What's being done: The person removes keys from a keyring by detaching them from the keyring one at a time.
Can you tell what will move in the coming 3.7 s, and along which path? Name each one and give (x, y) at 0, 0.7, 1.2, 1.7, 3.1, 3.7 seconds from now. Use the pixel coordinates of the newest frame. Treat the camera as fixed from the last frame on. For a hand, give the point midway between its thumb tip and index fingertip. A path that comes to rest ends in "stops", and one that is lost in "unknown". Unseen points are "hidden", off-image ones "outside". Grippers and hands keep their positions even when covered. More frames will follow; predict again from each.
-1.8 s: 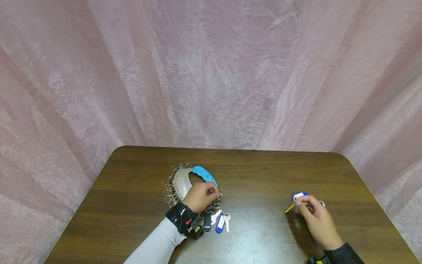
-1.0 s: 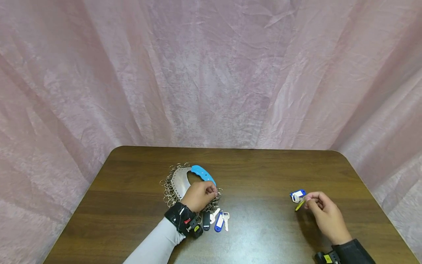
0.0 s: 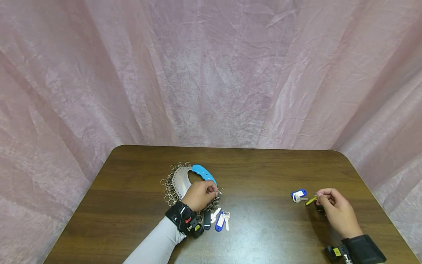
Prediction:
key with yellow tag: (312, 200) (313, 198) (315, 196) (316, 194) stops
right hand: (316, 193) (318, 191) (320, 189) (320, 187) stops

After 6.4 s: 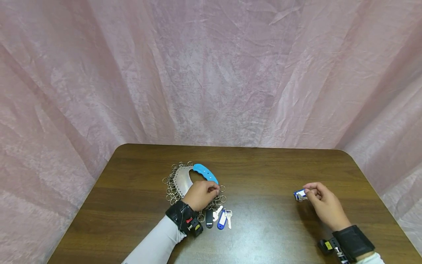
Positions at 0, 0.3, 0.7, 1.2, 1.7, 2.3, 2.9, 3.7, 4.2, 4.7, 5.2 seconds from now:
left hand: (217, 190) (216, 192) (216, 194) (215, 199) (217, 202) (217, 203) (218, 203) (217, 200) stops
right hand: (302, 189) (297, 188) (292, 188) (282, 190) (269, 192) (260, 195) (253, 198) (236, 202) (226, 202) (219, 203) (218, 203)

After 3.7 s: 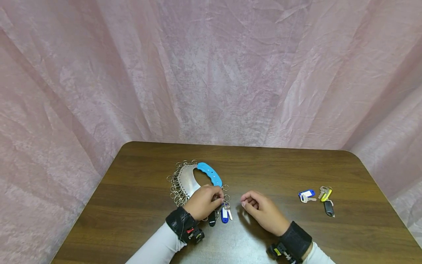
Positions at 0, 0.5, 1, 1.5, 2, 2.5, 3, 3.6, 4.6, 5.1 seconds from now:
right hand: (239, 201) (230, 202) (223, 202) (221, 202) (224, 201) (225, 198) stops

